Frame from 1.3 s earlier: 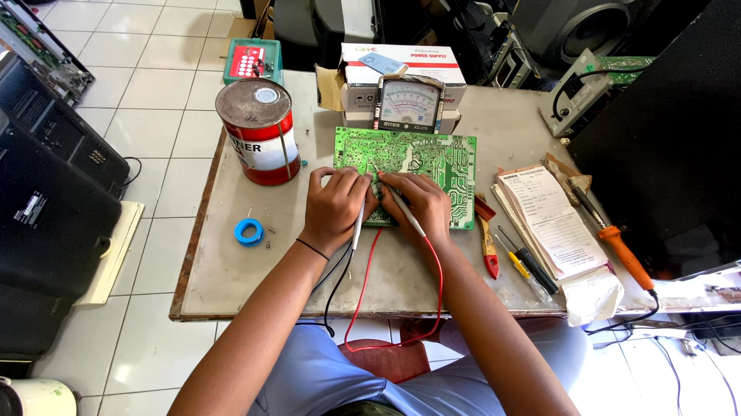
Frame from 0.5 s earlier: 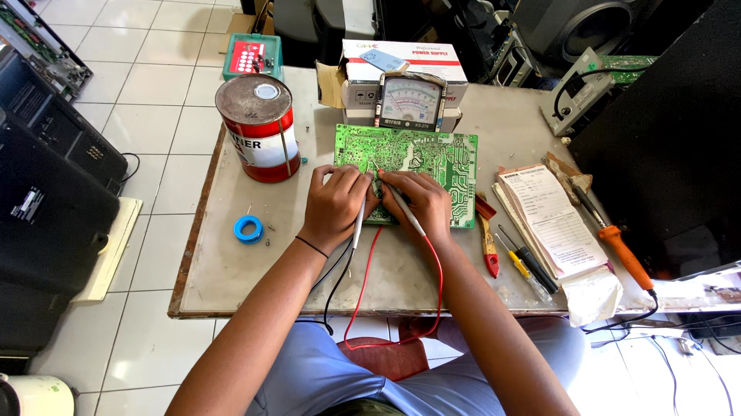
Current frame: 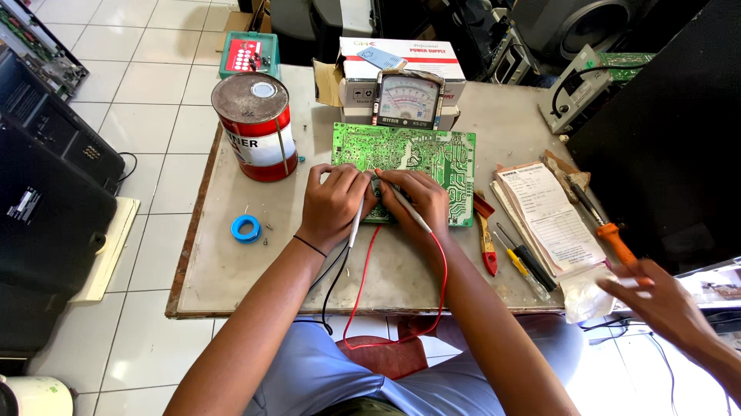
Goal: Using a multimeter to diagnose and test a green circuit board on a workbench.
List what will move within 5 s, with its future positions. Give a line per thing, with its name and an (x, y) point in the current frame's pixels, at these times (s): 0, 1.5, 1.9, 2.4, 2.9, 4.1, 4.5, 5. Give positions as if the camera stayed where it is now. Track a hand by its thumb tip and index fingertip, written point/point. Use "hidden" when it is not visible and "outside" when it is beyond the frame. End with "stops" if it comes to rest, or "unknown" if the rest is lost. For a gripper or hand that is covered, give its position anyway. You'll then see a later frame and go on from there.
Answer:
grey multimeter probe with red tip and red lead: (404, 202) (401, 201) (400, 202) (401, 203) (445, 188) (436, 188) stops
grey multimeter probe with black lead: (358, 210) (360, 213) (359, 213) (359, 213) (361, 214) (388, 210) stops
left hand: (367, 178)/(370, 177) (366, 176)/(368, 178) (365, 175)/(368, 176) (366, 176)/(369, 177) (372, 180)/(375, 180) (399, 181)/(407, 170) stops
right hand: (382, 185)/(377, 177) (383, 184)/(378, 175) (383, 185)/(378, 176) (383, 185)/(378, 177) (435, 162)/(428, 156) (420, 166)/(422, 159) (416, 165)/(418, 158) (413, 166)/(415, 159)

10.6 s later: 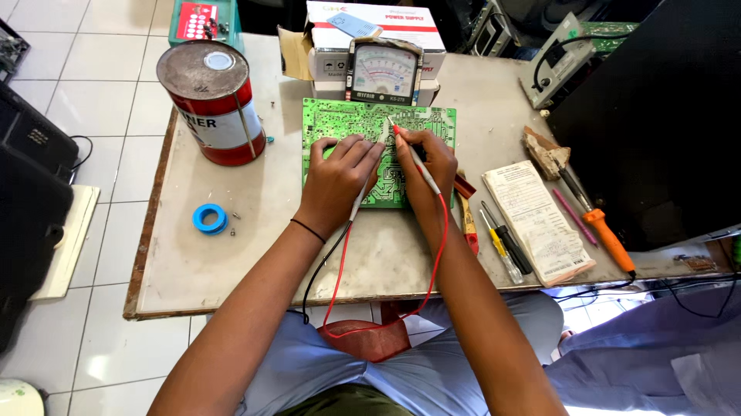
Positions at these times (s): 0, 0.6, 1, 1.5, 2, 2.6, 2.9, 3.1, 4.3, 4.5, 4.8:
right hand: (397, 138)/(399, 138) (398, 139)/(400, 137) (398, 138)/(399, 136) (396, 139)/(399, 137) (399, 139)/(401, 139) (405, 141)/(405, 144) (406, 137)/(404, 143) (397, 138)/(396, 142) (412, 135)/(406, 142) stops

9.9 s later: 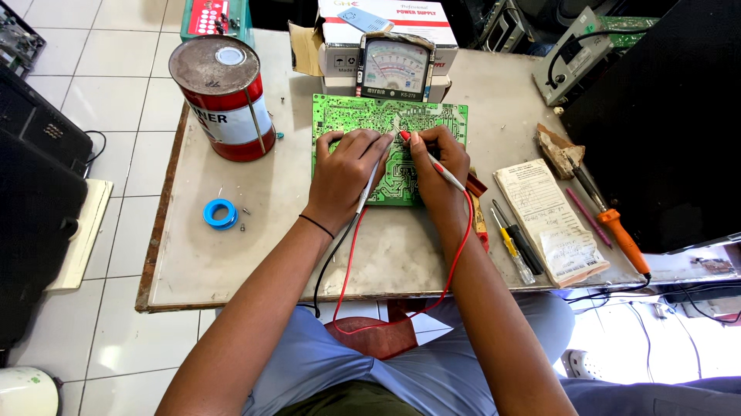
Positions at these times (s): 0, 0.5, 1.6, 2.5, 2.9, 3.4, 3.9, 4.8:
grey multimeter probe with red tip and red lead: (435, 163) (443, 162) (441, 162) (439, 161) (440, 161) (438, 162) (452, 162) (462, 229)
grey multimeter probe with black lead: (370, 179) (370, 179) (371, 179) (371, 178) (372, 178) (371, 181) (371, 181) (344, 193)
left hand: (385, 151)/(391, 136) (386, 152)/(393, 137) (388, 151)/(394, 136) (388, 152)/(393, 137) (387, 152)/(393, 138) (390, 153)/(394, 138) (387, 151)/(393, 137) (364, 158)/(370, 142)
right hand: (417, 132)/(413, 139) (429, 130)/(423, 136) (424, 132)/(420, 138) (423, 131)/(420, 137) (425, 132)/(421, 137) (426, 132)/(421, 139) (431, 130)/(426, 137) (444, 219)/(449, 198)

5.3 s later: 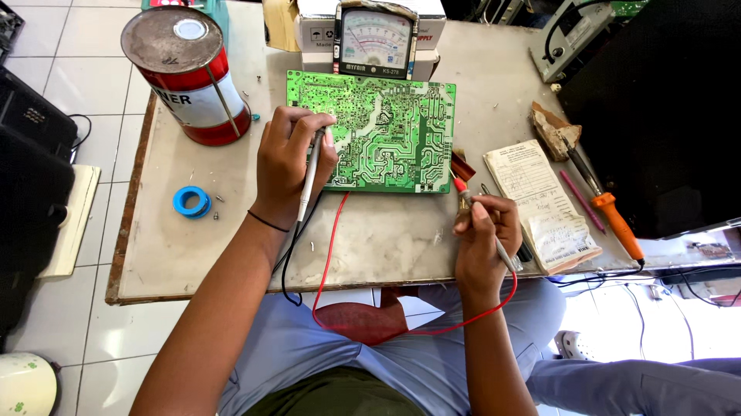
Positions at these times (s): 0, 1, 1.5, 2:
grey multimeter probe with red tip and red lead: (484, 223) (413, 241) (412, 239) (415, 232)
grey multimeter probe with black lead: (310, 174) (288, 164) (296, 169) (297, 171)
left hand: (329, 131)/(335, 118) (299, 122)/(300, 105) (309, 127)/(314, 114) (309, 129)/(314, 115)
right hand: (482, 207)/(479, 201) (390, 244)/(386, 230) (391, 241)/(385, 229) (402, 231)/(384, 219)

